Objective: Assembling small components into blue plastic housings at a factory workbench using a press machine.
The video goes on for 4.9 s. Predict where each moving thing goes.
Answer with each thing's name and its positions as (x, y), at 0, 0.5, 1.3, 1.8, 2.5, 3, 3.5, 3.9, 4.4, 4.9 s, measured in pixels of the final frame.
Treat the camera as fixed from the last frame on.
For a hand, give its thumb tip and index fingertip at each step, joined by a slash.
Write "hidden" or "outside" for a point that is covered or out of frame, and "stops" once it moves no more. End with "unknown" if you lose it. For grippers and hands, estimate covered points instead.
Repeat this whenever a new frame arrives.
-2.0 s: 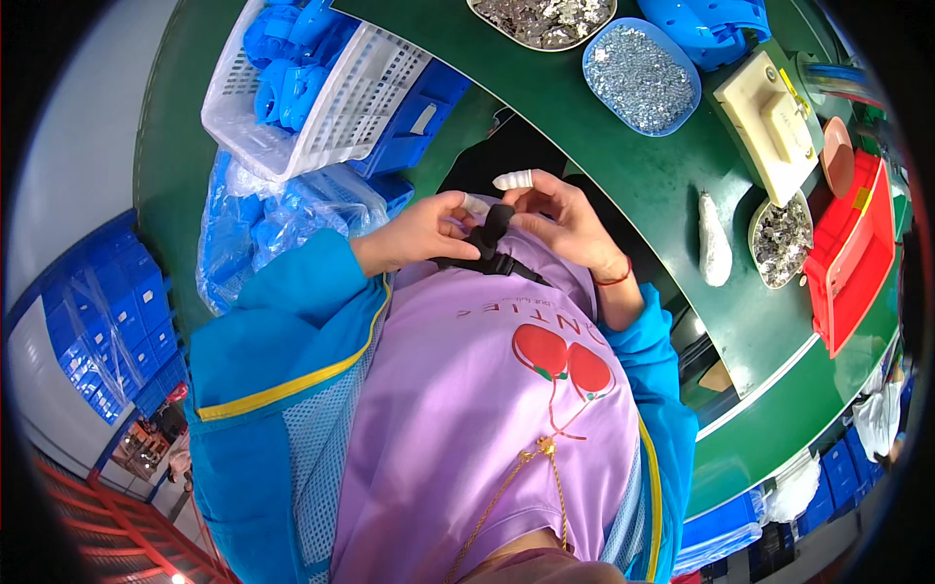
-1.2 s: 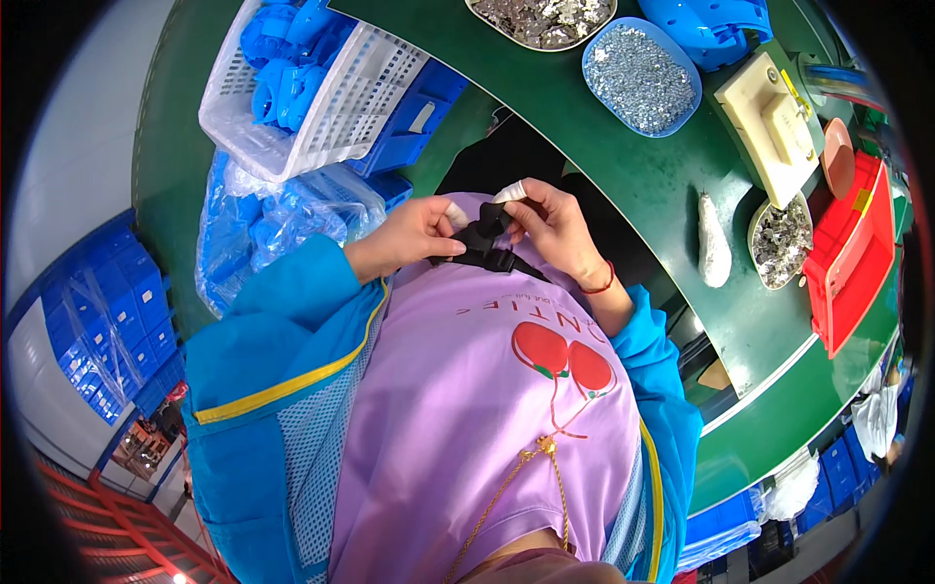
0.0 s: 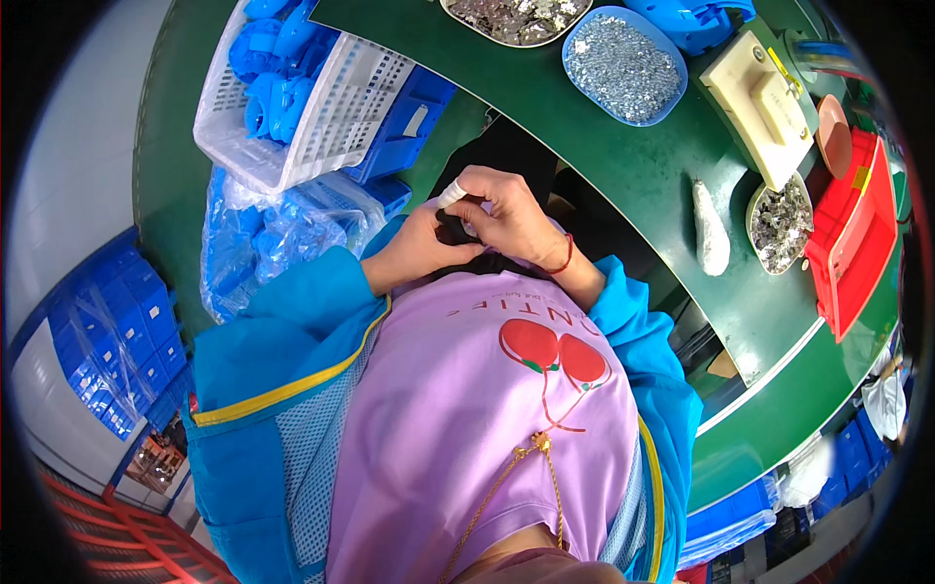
blue plastic housing shell: hidden hidden outside outside outside (627, 45) (689, 224) (687, 204) (661, 202) (643, 190)
left hand: (480, 252)/(480, 226) (402, 202)/(424, 174) (392, 240)/(435, 276) (405, 171)/(413, 169) outside outside (665, 56)/(676, 52) (651, 47)/(662, 47) (675, 54)/(678, 46) (676, 158)/(685, 152)
right hand: (455, 209)/(453, 201) (603, 265)/(598, 249) (652, 332)/(625, 331) (653, 267)/(620, 279) (694, 222)/(675, 214) (688, 165)/(711, 123) (733, 258)/(737, 227) (734, 238)/(742, 204) (706, 238)/(716, 207) (674, 216)/(688, 200)

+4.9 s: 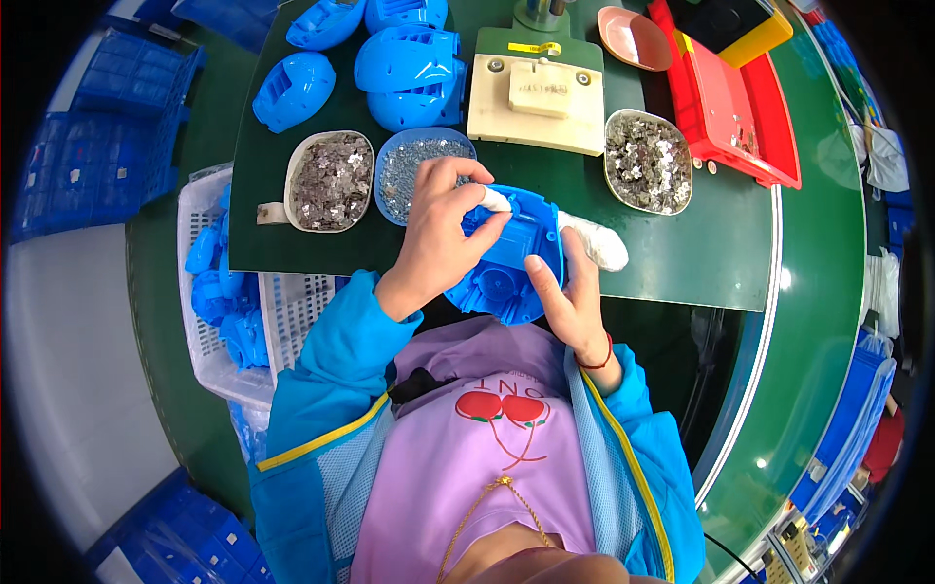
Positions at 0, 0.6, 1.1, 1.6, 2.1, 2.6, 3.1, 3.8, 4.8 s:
blue plastic housing shell: (507, 255) (514, 256) (515, 260) (543, 119) (542, 85) (556, 84) (556, 84) (556, 84) (548, 202)
left hand: (499, 214)/(498, 205) (513, 212)/(508, 177) (515, 221)/(515, 191) (487, 60)/(505, 84) (496, 35)/(489, 73) outside outside outside (345, 196)/(322, 174)
right hand: (527, 260)/(539, 233) (535, 267)/(549, 228) (547, 262)/(551, 242) (628, 92)/(608, 118) (609, 58)/(603, 84) (751, 43)/(762, 14) (737, 45)/(777, 45) (752, 93)/(761, 80) (619, 196)/(613, 174)

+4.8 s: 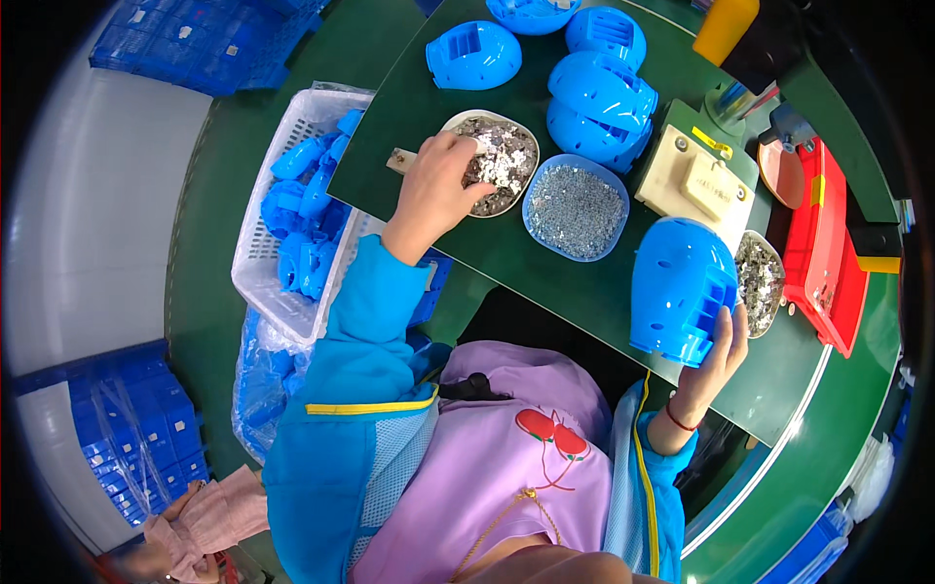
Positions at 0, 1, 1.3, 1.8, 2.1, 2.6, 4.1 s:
blue plastic housing shell: (682, 291) (641, 288) (667, 276) (713, 286) (729, 296) (655, 274) (669, 313)
left hand: (487, 184)/(476, 152) (494, 148)/(488, 130) (574, 222)/(581, 207) (637, 289)/(631, 283) (650, 294)/(648, 257) (623, 278)/(619, 220) (665, 312)/(657, 266)
right hand: (725, 307)/(724, 283) (682, 298)/(698, 268) (689, 296)/(729, 274) (677, 311)/(756, 318) (687, 315)/(763, 324) (750, 331)/(761, 321) (749, 308)/(772, 297)

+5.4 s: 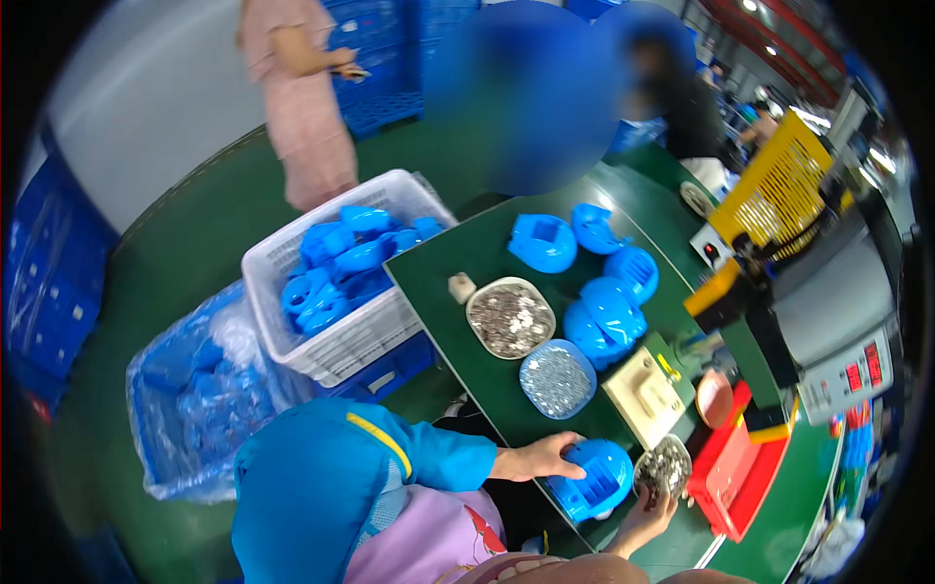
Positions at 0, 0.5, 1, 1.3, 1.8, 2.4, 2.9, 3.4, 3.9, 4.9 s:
blue plastic housing shell: (590, 479) (594, 476) (590, 475) (594, 472) (592, 473) (590, 471) (602, 464) (603, 459) (600, 465) (653, 228)
left hand: (581, 477)/(588, 448) (579, 474)/(588, 443) (566, 473)/(578, 446) (565, 461)/(576, 435) (564, 461)/(573, 435) (562, 460)/(571, 433) (575, 473)/(582, 425) (567, 488)/(589, 423) (578, 471)/(579, 425) (655, 226)/(633, 224)
right hand: (643, 491)/(661, 483) (658, 486)/(665, 484) (625, 516)/(633, 517) (633, 520)/(643, 514) (616, 514)/(626, 512) (608, 519)/(621, 516) (605, 506)/(623, 504) (600, 496)/(616, 493) (596, 520)/(627, 498) (520, 465)/(538, 458)

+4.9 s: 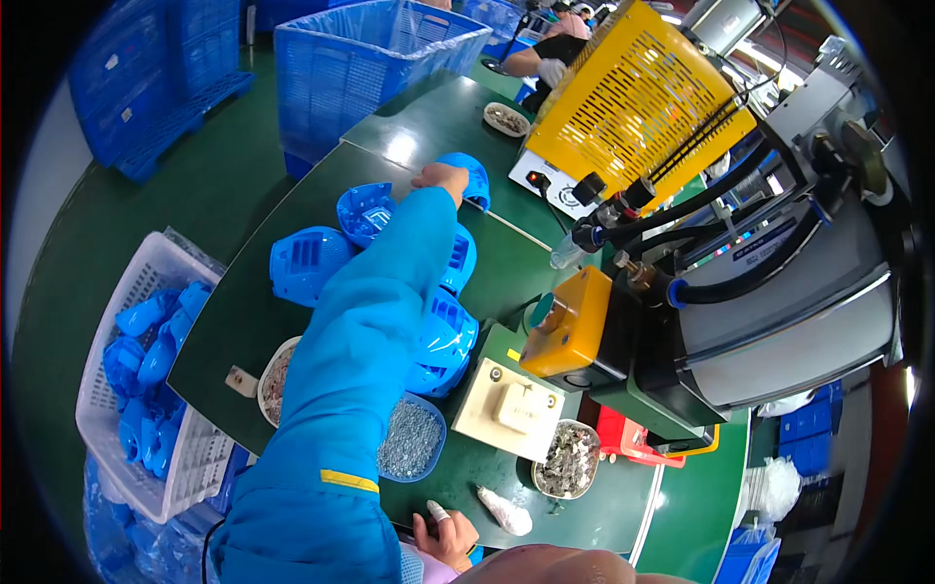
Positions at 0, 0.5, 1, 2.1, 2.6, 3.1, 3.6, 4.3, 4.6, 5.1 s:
blue plastic housing shell: (365, 213) (384, 215) (415, 459) (422, 512) (437, 522) (448, 526) (503, 546) (459, 526) (467, 523) (470, 534)
left hand: (468, 171)/(440, 176) (355, 176)/(349, 170) (357, 379)/(360, 367) (394, 386)/(384, 374) (382, 384)/(378, 375) (387, 394)/(389, 384) (456, 488)/(461, 483) (446, 482)/(451, 478) (450, 480)/(451, 471) (453, 480)/(461, 459)
right hand: (419, 512)/(432, 503) (412, 511)/(427, 500) (442, 520)/(463, 464) (455, 523)/(463, 493) (440, 518)/(450, 490) (452, 517)/(461, 491) (464, 530)/(494, 502) (471, 527)/(484, 497) (463, 529)/(490, 500) (472, 527)/(491, 501)

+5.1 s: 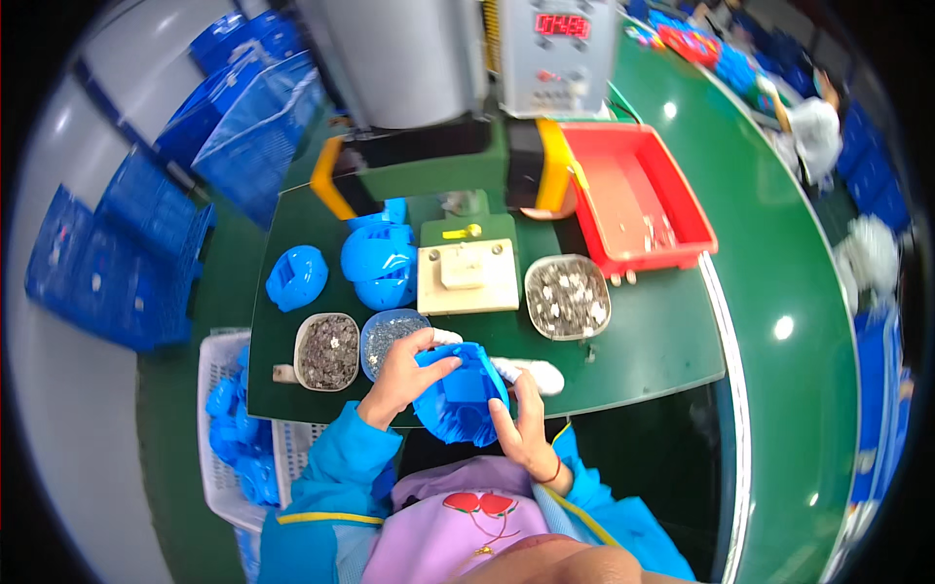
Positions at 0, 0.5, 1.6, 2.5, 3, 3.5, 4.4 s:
blue plastic housing shell: (462, 394) (463, 393) (459, 402) (468, 397) (483, 397) (483, 392) (482, 273)
white cone-shaped squeeze bag: (536, 375) (536, 375) (536, 375) (536, 375) (521, 389) (501, 394) (519, 360)
left hand: (460, 363)/(461, 342) (461, 362)/(460, 343) (455, 372)/(455, 355) (432, 366)/(447, 360) (459, 385)/(459, 360) (469, 401)/(466, 365) (436, 238)/(446, 239)
right hand: (492, 400)/(501, 368) (495, 392)/(498, 357) (491, 400)/(496, 365) (537, 390)/(538, 358) (525, 402)/(539, 376) (506, 402)/(511, 377) (534, 273)/(529, 269)

